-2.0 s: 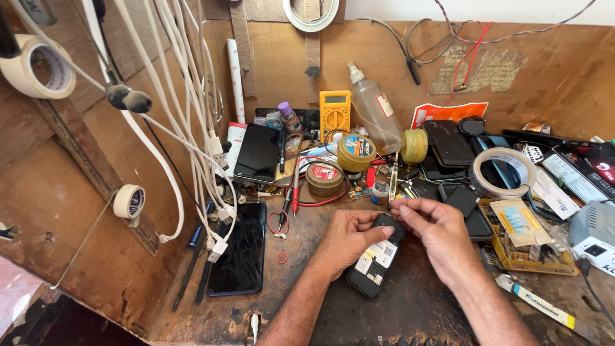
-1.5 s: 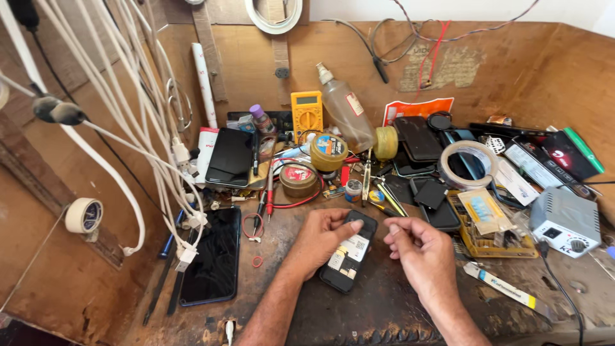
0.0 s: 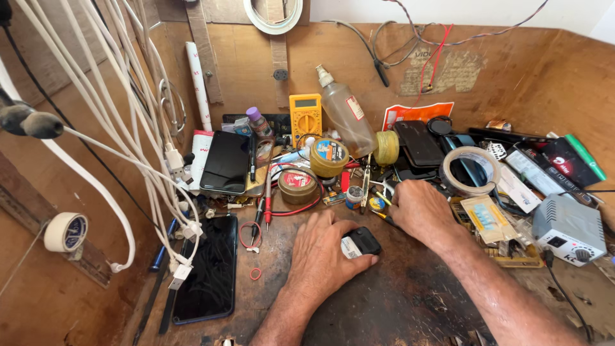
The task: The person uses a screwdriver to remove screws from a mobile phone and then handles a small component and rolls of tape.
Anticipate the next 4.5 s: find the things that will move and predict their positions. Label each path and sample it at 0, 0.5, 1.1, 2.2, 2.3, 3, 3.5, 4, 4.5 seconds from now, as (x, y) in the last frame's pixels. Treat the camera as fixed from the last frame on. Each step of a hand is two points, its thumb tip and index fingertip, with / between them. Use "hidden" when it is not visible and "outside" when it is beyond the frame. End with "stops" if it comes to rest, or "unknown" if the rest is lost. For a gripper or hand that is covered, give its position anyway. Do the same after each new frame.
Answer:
small black phone with open back and white label: (354, 246) (355, 247) (352, 246) (323, 249) stops
brass precision screwdriver with black cap: (386, 197) (421, 187) (441, 203) (407, 183) (398, 180) (379, 196) (367, 200) (361, 202) (389, 196)
left hand: (374, 264)/(355, 228) (372, 263)/(355, 231) (366, 264)/(349, 232) (342, 230)/(337, 219) (342, 230)/(337, 218) (343, 234)/(342, 221) stops
right hand: (395, 211)/(401, 208) (420, 190)/(422, 183) (425, 204)/(447, 194) (406, 192)/(406, 182) (396, 190)/(394, 189) (373, 197)/(398, 164) (363, 203)/(382, 170) (355, 208)/(370, 177) (383, 196)/(412, 167)

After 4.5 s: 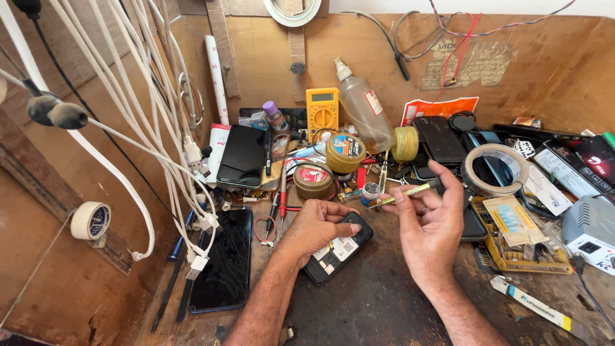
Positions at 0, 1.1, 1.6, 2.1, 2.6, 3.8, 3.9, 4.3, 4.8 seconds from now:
left hand: (357, 232)/(356, 216) (370, 213)/(365, 213) (360, 200)/(361, 212) (358, 202)/(362, 214) (359, 201)/(362, 213) (357, 199)/(362, 212) (355, 197)/(363, 210) (362, 256)/(332, 223) (357, 224)/(355, 219)
right hand: (399, 193)/(430, 164) (410, 193)/(441, 169) (410, 194)/(439, 171) (402, 197)/(431, 172) (396, 201)/(424, 173) (397, 196)/(426, 184) (399, 195)/(427, 184) (403, 195)/(433, 176) (409, 196)/(448, 170)

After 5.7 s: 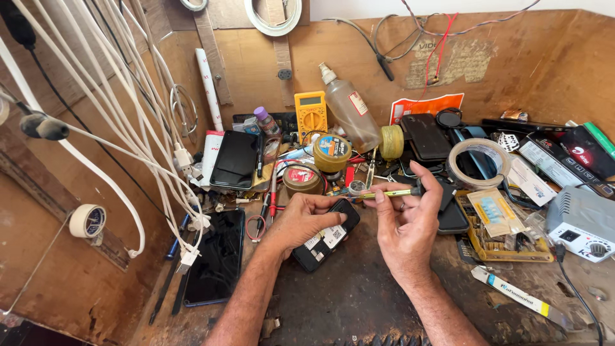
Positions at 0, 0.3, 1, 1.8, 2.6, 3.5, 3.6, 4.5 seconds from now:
brass precision screwdriver with black cap: (386, 194) (383, 195) (372, 194) (353, 183) (345, 181) (351, 186) stops
left hand: (343, 221)/(349, 206) (342, 221)/(348, 207) (341, 220)/(348, 206) (336, 219)/(342, 209) (333, 222)/(340, 215) (335, 226)/(341, 222) stops
right hand: (380, 193)/(410, 164) (374, 194)/(404, 165) (366, 195)/(389, 165) (344, 184)/(357, 163) (337, 189)/(345, 157) (345, 193)/(354, 161) (342, 195)/(357, 167) (340, 195)/(354, 170)

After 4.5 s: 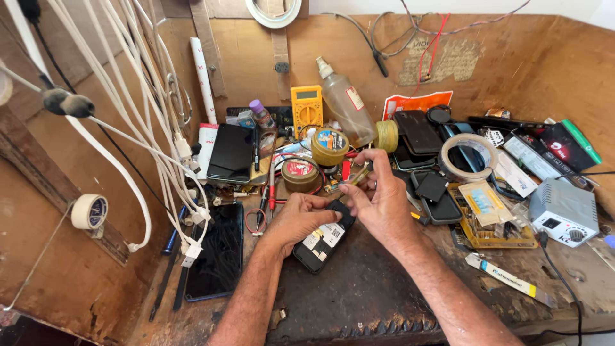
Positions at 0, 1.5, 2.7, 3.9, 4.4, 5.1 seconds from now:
small black phone with open back and white label: (324, 236) (324, 236) (323, 234) (348, 237) (349, 237) (363, 228)
brass precision screwdriver with black cap: (357, 178) (355, 177) (363, 177) (447, 200) (436, 219) (378, 180)
left hand: (339, 219)/(341, 215) (339, 217)/(343, 212) (339, 218)/(341, 211) (342, 212)/(338, 205) (342, 209)/(345, 204) (343, 206)/(343, 199)
right hand: (344, 187)/(358, 163) (343, 183)/(361, 161) (352, 181)/(373, 150) (430, 212)/(434, 209) (421, 232)/(433, 234) (365, 187)/(363, 188)

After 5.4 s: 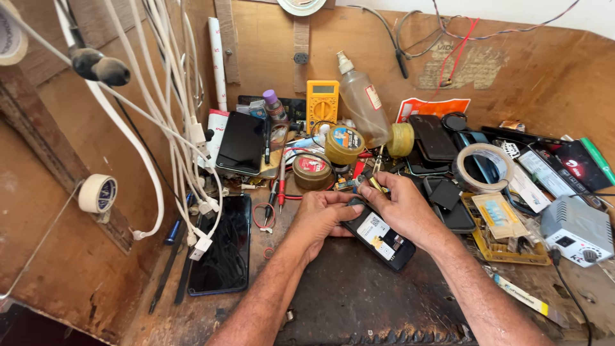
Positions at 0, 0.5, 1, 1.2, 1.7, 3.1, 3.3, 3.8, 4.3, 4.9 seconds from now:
brass precision screwdriver with black cap: (375, 184) (369, 188) (398, 170) (405, 177) (396, 185) (385, 189) (388, 189) (388, 189) (395, 187) (395, 189)
right hand: (362, 189)/(358, 191) (357, 194)/(356, 192) (390, 177)/(379, 175) (392, 182)/(386, 179) (392, 185)/(418, 161) (381, 191)/(399, 166) (385, 190)/(402, 166) (384, 190)/(401, 167) (391, 186)/(413, 163) (390, 188)/(412, 166)

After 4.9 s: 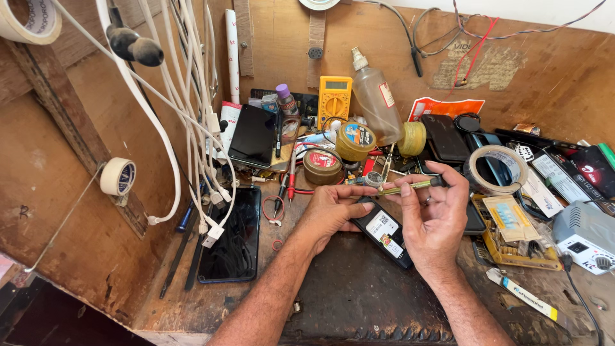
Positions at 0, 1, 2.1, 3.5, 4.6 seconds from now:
brass precision screwdriver with black cap: (409, 186) (404, 186) (397, 176) (391, 169) (392, 176)
right hand: (405, 186)/(429, 164) (402, 186)/(424, 163) (393, 178)/(405, 150) (393, 169)/(404, 140) (391, 179)/(403, 151)

